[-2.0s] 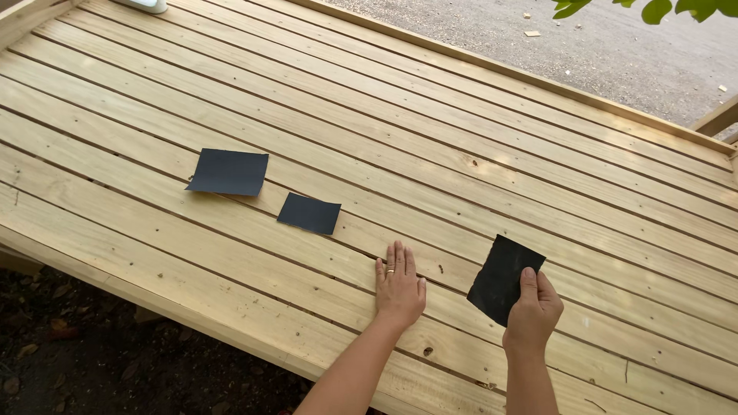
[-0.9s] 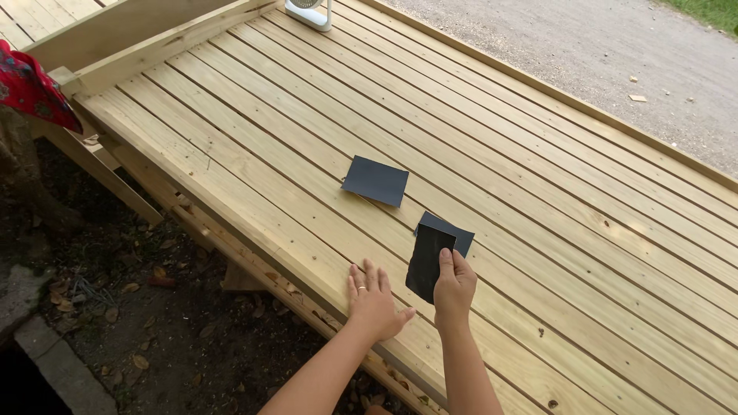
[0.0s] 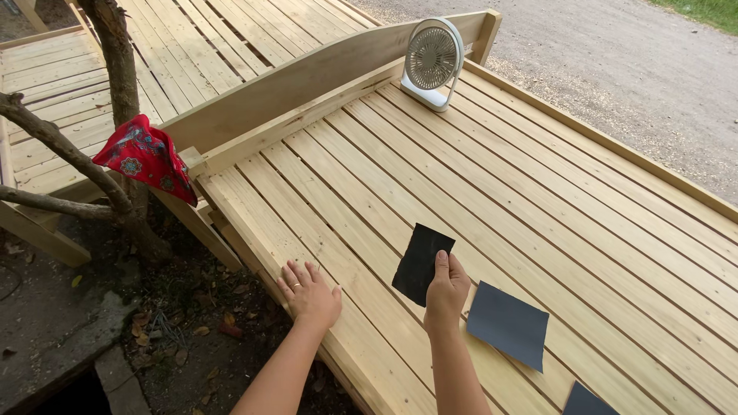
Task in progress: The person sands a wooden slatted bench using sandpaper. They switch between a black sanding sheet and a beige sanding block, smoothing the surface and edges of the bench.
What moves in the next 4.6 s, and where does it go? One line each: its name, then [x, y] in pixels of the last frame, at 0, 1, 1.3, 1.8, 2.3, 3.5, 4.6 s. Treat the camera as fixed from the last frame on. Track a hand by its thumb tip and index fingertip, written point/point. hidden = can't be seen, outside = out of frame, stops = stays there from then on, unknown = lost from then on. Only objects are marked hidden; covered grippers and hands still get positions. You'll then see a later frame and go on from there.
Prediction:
black sandpaper sheet with beige backing: [422, 264] [364, 192] [338, 183] [314, 159] [323, 170] [320, 162] [350, 174]
left hand: [335, 288]/[304, 261] [315, 216]/[325, 197] [300, 179]/[313, 155] [294, 156]/[298, 133] [294, 155]/[300, 132] [295, 156]/[305, 134] [333, 175]/[337, 159]
right hand: [443, 252]/[430, 254] [371, 189]/[376, 186] [350, 202]/[347, 182] [306, 176]/[312, 155] [311, 187]/[317, 170] [310, 181]/[315, 166] [338, 191]/[344, 177]

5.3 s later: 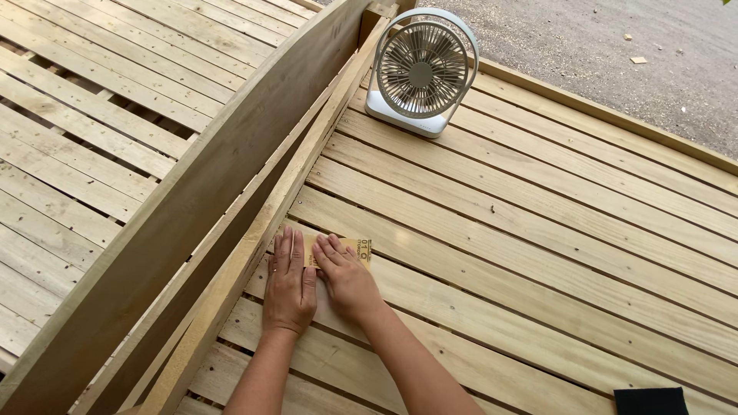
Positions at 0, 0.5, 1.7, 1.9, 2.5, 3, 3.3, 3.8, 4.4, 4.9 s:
black sandpaper sheet with beige backing: [338, 252] [370, 285] [481, 276] [554, 262] [530, 269] [517, 280] [512, 280] [513, 284] [495, 286] [487, 318]
left hand: [309, 263]/[295, 228] [318, 268]/[312, 238] [310, 262]/[293, 231] [312, 261]/[295, 230] [322, 265]/[309, 234] [457, 294]/[458, 296] [442, 300]/[451, 289] [437, 276]/[434, 274] [435, 287]/[441, 269] [437, 283]/[442, 262]
right hand: [322, 273]/[317, 246] [351, 303]/[348, 275] [471, 302]/[468, 292] [452, 294]/[455, 275] [499, 282]/[520, 266] [499, 279]/[496, 280] [492, 285]/[493, 281] [506, 290]/[497, 286] [464, 301]/[463, 277] [451, 319]/[454, 293]

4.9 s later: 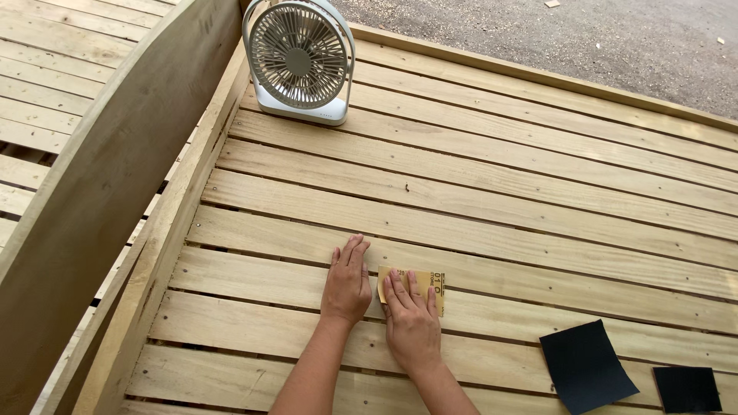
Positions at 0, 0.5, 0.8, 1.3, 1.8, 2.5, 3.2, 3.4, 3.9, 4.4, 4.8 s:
black sandpaper sheet with beige backing: [412, 289] [412, 277] [412, 293] [446, 286] [442, 287] [411, 293] [457, 307] [426, 303] [427, 298] [459, 309] [368, 252]
left hand: [364, 265]/[367, 244] [368, 270]/[372, 246] [366, 270]/[373, 251] [377, 274]/[377, 269] [366, 271]/[369, 263] [338, 279]/[339, 259] [367, 289]/[381, 274] [362, 288]/[371, 265] [353, 279]/[358, 252] [299, 270]/[296, 246] [289, 273]/[271, 243]
right hand: [384, 297]/[383, 272] [387, 296]/[390, 272] [382, 297]/[386, 274] [414, 290]/[417, 270] [406, 285]/[409, 266] [373, 295]/[372, 272] [420, 313]/[418, 288] [402, 315]/[400, 290] [402, 311]/[399, 290] [443, 314]/[441, 297] [341, 270]/[343, 251]

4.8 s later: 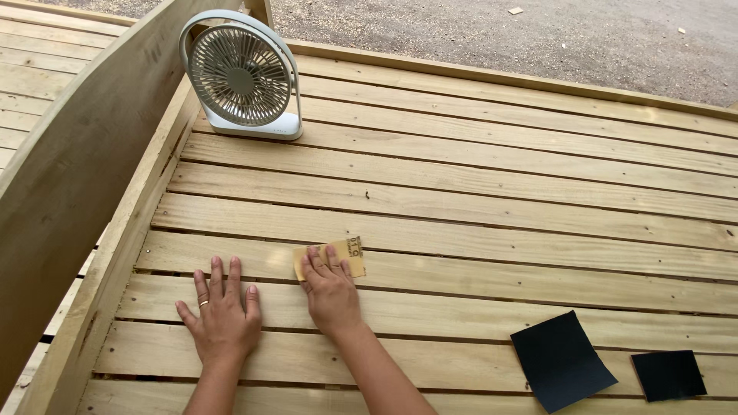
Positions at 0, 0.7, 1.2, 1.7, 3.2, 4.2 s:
black sandpaper sheet with beige backing: [330, 259] [293, 228] [314, 224] [442, 241] [373, 212] [298, 200]
left hand: [254, 289]/[234, 259] [253, 291]/[236, 260] [223, 245]/[210, 218] [222, 246]/[204, 219] [235, 224]/[217, 202] [220, 231]/[207, 207]
right hand: [307, 281]/[309, 261] [280, 252]/[276, 231] [295, 238]/[303, 219] [423, 242]/[426, 230] [343, 206]/[345, 193] [275, 214]/[267, 198]

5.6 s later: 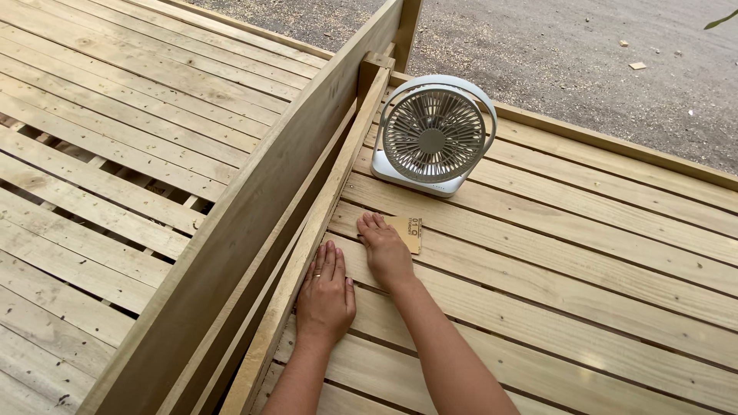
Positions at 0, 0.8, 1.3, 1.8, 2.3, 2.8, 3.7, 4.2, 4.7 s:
black sandpaper sheet with beige backing: [394, 234] [500, 284] [365, 259] [581, 360] [484, 365] [348, 314] outside [387, 406] [382, 400]
left hand: [345, 277]/[336, 249] [345, 276]/[338, 247] [325, 319]/[313, 281] [330, 316]/[320, 280] [322, 348]/[320, 311] [309, 361]/[299, 320] [318, 357]/[317, 321] [309, 385]/[320, 345] outside/[315, 383]
right hand: [362, 238]/[358, 222] [471, 277]/[467, 260] [333, 266]/[334, 246] [547, 335]/[549, 320] [454, 369]/[448, 344] [329, 340]/[316, 319] outside/[566, 388] outside/[355, 406] outside/[346, 395]

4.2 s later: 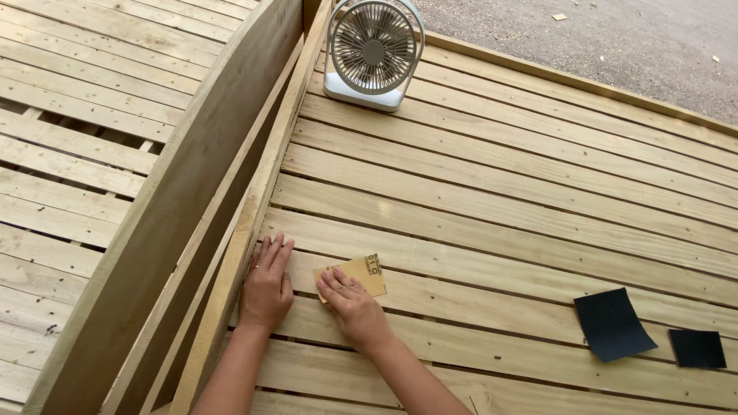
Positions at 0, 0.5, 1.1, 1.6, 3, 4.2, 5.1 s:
black sandpaper sheet with beige backing: [351, 279] [347, 279] [305, 252] [298, 267] [266, 221] [240, 244] [293, 154]
left hand: [285, 269]/[290, 238] [299, 297]/[289, 266] [258, 278]/[244, 239] [230, 264]/[211, 236] [203, 247]/[192, 227] [241, 247]/[216, 218] [293, 143]/[269, 134]
right hand: [333, 303]/[325, 282] [323, 300]/[317, 279] [282, 267]/[276, 246] [267, 285]/[261, 264] [255, 245]/[237, 232] [285, 207]/[278, 204] [312, 218]/[316, 203]

